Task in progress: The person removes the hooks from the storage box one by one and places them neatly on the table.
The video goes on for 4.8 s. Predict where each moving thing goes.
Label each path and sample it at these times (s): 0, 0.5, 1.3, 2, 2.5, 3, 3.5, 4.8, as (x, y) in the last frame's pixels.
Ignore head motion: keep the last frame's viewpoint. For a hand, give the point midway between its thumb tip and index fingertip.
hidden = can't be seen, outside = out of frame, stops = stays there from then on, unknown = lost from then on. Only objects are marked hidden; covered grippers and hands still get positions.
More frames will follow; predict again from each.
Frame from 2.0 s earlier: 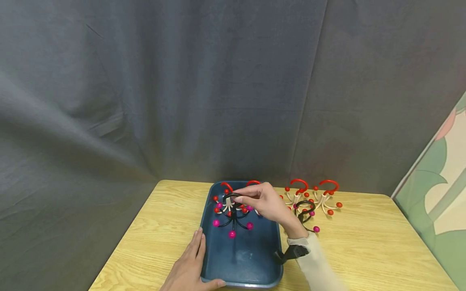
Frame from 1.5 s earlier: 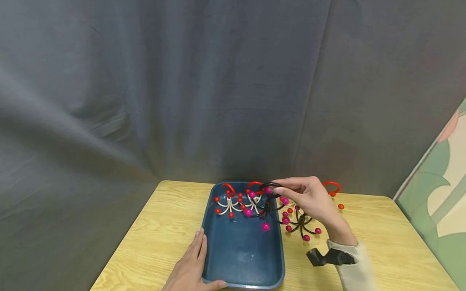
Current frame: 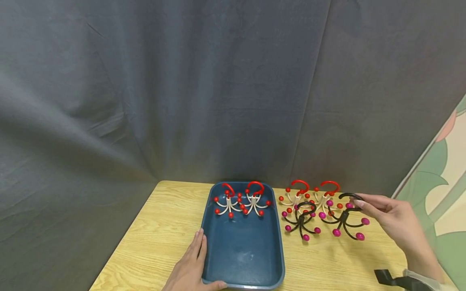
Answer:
black hook with pink ball tips: (344, 217) (338, 220) (334, 221) stops
right hand: (362, 201) (351, 205) (346, 205) (346, 205) (340, 191) (295, 180) (268, 180) (262, 186)

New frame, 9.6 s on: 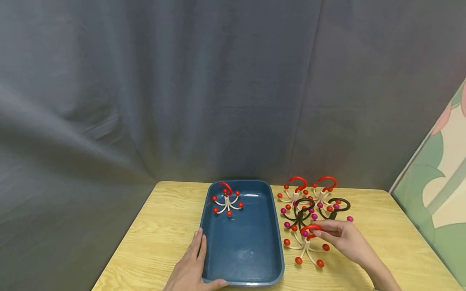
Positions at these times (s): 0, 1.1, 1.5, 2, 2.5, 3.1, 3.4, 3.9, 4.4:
right hand: (318, 230) (267, 192) (249, 188) (236, 188) (231, 188) (231, 187) (230, 187) (231, 186) (234, 180)

